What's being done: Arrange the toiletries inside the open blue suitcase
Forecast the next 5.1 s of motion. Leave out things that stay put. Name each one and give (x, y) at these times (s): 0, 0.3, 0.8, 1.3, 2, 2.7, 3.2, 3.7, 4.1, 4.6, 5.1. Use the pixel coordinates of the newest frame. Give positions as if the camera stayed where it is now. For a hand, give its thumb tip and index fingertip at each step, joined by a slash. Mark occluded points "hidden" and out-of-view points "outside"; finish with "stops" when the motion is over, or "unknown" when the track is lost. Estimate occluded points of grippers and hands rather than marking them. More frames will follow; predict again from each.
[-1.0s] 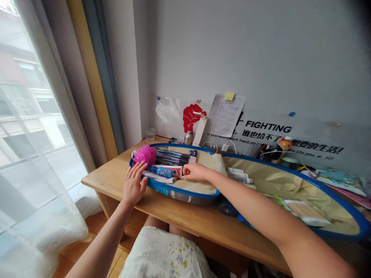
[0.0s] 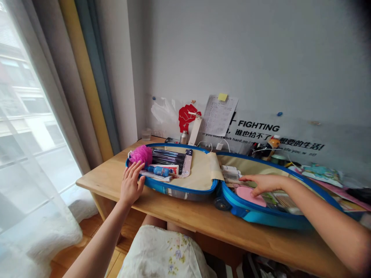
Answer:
pink oval sponge: (250, 195) (251, 195) (255, 186) (188, 166) (182, 181) (184, 178) stops
slim green and pink packet: hidden hidden hidden hidden hidden (255, 189) (251, 189) (250, 169) (203, 148) (187, 161) (185, 162)
right hand: (254, 194)/(240, 183) (254, 196)/(240, 184) (256, 179)/(258, 180) (191, 167)/(188, 168) (182, 178)/(184, 187) (243, 174)/(240, 173) (253, 190)/(249, 187) (248, 172)/(248, 172) (200, 146)/(202, 150) (185, 160)/(188, 162) (186, 158)/(190, 161)

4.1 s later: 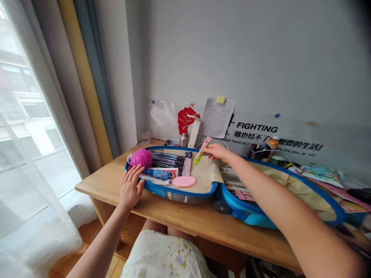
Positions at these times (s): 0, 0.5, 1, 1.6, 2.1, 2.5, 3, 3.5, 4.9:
slim green and pink packet: (202, 151) (186, 164) stops
slim green and pink packet: (255, 196) (255, 196) (255, 196) (255, 196) (256, 196) (256, 196) (246, 167) (194, 157) (187, 164)
right hand: (199, 149)/(201, 152) (185, 162)/(187, 164) (186, 161)/(189, 163) (222, 151)/(217, 151) (251, 195)/(245, 191) (251, 196)/(247, 192) (243, 168)/(244, 167) (192, 151)/(195, 154) (216, 158)/(213, 158)

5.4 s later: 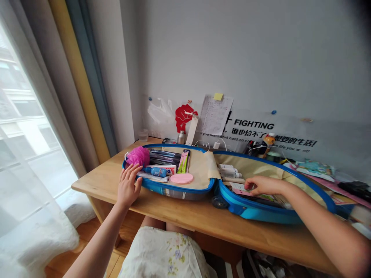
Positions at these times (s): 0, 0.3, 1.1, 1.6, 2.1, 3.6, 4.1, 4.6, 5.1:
slim green and pink packet: (248, 192) (247, 192) (232, 152) (191, 158) (189, 163) stops
right hand: (251, 195)/(246, 190) (250, 195)/(246, 192) (231, 146)/(232, 150) (189, 152)/(191, 154) (187, 160)/(190, 161) unknown

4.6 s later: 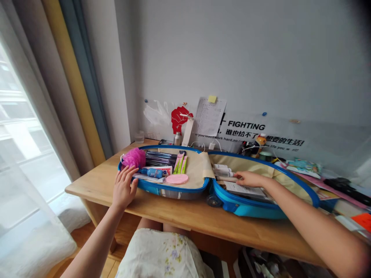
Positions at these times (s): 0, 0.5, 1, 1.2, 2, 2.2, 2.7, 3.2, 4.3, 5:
slim white cosmetic tube: (228, 179) (227, 180) (228, 159) (195, 146) (158, 163) stops
white pen-shaped tube: (225, 174) (225, 174) (225, 174) (225, 174) (225, 174) (225, 174) (225, 174) (223, 169) (163, 156) (157, 160)
right hand: (238, 184)/(232, 179) (234, 184)/(234, 182) (234, 159)/(232, 160) (199, 148)/(199, 149) (163, 164)/(165, 162) (164, 161)/(167, 161) (221, 159)/(222, 160) (216, 167)/(215, 165) (169, 158)/(168, 157) (160, 161)/(157, 160)

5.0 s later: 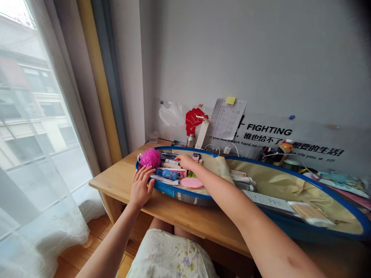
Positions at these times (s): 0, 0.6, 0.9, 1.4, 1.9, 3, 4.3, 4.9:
small white bottle: (239, 174) (239, 174) (239, 174) (240, 176) (247, 168) (173, 160) stops
right hand: (174, 163)/(171, 162) (237, 161)/(232, 161) (244, 172)/(236, 169) (248, 183)/(239, 179) (248, 176)/(246, 172) (174, 161)/(176, 157) (285, 208)/(265, 202) (293, 205)/(272, 195)

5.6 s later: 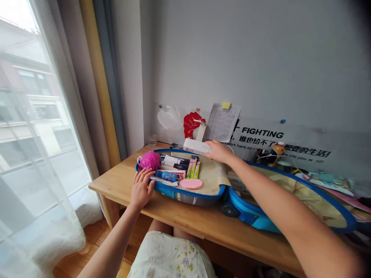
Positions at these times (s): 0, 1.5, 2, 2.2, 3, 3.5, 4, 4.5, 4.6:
long white box: (198, 147) (165, 154) (168, 154) stops
small gray cosmetic tube: hidden hidden (235, 176) (235, 176) (242, 177) (185, 164) (179, 166) stops
right hand: (207, 154)/(205, 144) (169, 157)/(169, 152) (207, 152)/(204, 149) (238, 180)/(238, 179) (248, 181)/(245, 179) (190, 165)/(191, 163) (181, 167)/(182, 164) (212, 164)/(212, 165) (229, 178)/(230, 178)

